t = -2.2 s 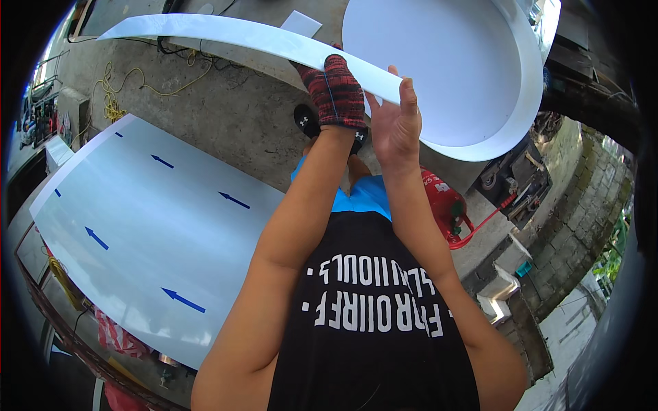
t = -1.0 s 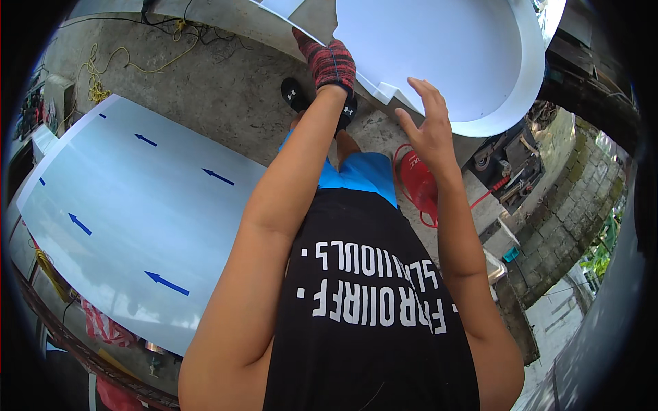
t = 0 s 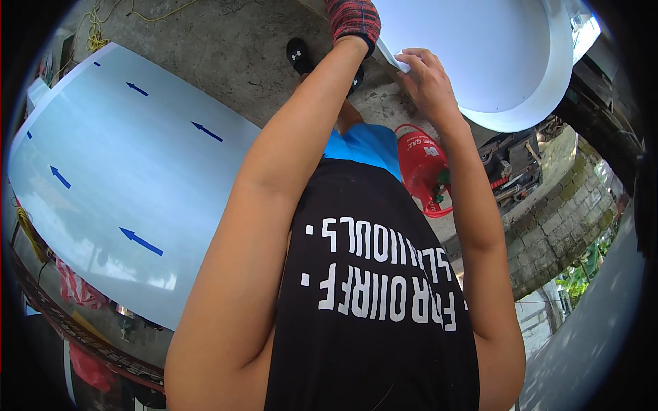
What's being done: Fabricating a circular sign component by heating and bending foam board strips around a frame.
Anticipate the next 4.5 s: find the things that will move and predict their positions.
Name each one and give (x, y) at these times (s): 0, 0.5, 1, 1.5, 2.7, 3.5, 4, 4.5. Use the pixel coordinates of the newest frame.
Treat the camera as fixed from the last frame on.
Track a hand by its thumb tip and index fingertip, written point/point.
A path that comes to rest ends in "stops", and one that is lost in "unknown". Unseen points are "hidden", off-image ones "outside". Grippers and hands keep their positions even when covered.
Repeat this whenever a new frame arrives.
long white foam board strip: (387, 52) (388, 55) (385, 53) (389, 54) (382, 52) (382, 53) (378, 50) outside
left hand: (357, 13)/(351, 9) (354, 10)/(347, 9) (360, 8)/(350, 9) (361, 13)/(353, 13) (351, 12)/(344, 12) (356, 12)/(348, 10) (343, 9)/(336, 8) (326, 15)/(317, 5)
right hand: (403, 74)/(399, 58) (402, 73)/(399, 61) (403, 74)/(402, 63) (401, 71)/(403, 65) (394, 67)/(399, 59) (393, 74)/(431, 50) (392, 84)/(434, 66) (384, 71)/(432, 54)

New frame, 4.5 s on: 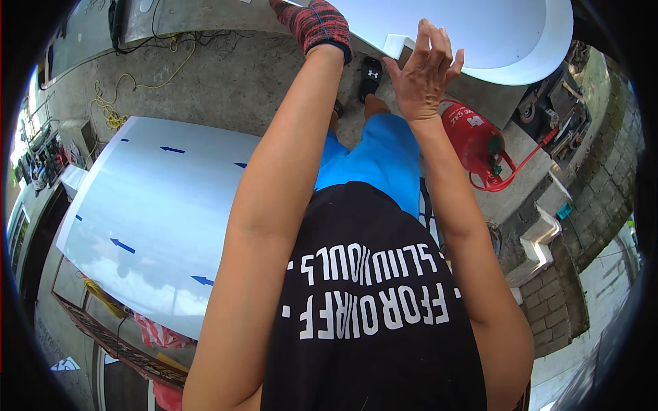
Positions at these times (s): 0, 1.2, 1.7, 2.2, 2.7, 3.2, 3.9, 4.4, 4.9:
long white foam board strip: (293, 3) (368, 39) (368, 38) outside outside outside (377, 34) (375, 29) (367, 25)
left hand: (302, 27)/(287, 23) (313, 10)/(313, 22) (308, 3)/(309, 15) (312, 3)/(309, 13) (297, 3)/(293, 12) outside/(297, 8) outside outside (310, 12)/(289, 9)
right hand: (383, 60)/(417, 23) (386, 48)/(415, 22) (377, 45)/(417, 20) (397, 39)/(411, 20) (403, 57)/(421, 24) (417, 71)/(452, 48) (408, 167)/(414, 152) (398, 186)/(401, 180) (405, 169)/(405, 161)

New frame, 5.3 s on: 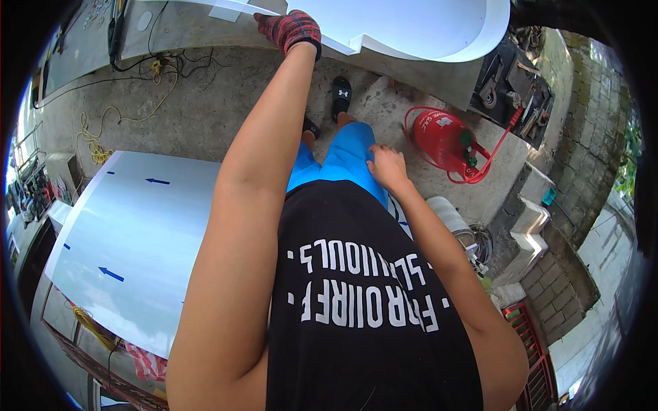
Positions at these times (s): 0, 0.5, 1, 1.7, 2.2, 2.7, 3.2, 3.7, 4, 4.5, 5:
long white foam board strip: (234, 6) (231, 9) (217, 16) (230, 10) (232, 14) (252, 13) (248, 21) (244, 21) (242, 22) stops
left hand: (271, 29)/(261, 20) (270, 37)/(261, 33) (246, 38)/(240, 31) (288, 29)/(266, 21) (290, 24)/(255, 26) (301, 22)/(264, 19) (293, 28)/(260, 27) (292, 34)/(261, 33) (289, 34)/(259, 36) stops
right hand: (372, 163)/(374, 151) (347, 97)/(363, 67) (334, 88)/(353, 53) (353, 95)/(363, 62) (393, 67)/(387, 48) (380, 13)/(370, 8) (373, 22)/(364, 22) (368, 32)/(355, 36) (366, 32)/(353, 37) (370, 26)/(356, 30) (370, 26)/(355, 30)

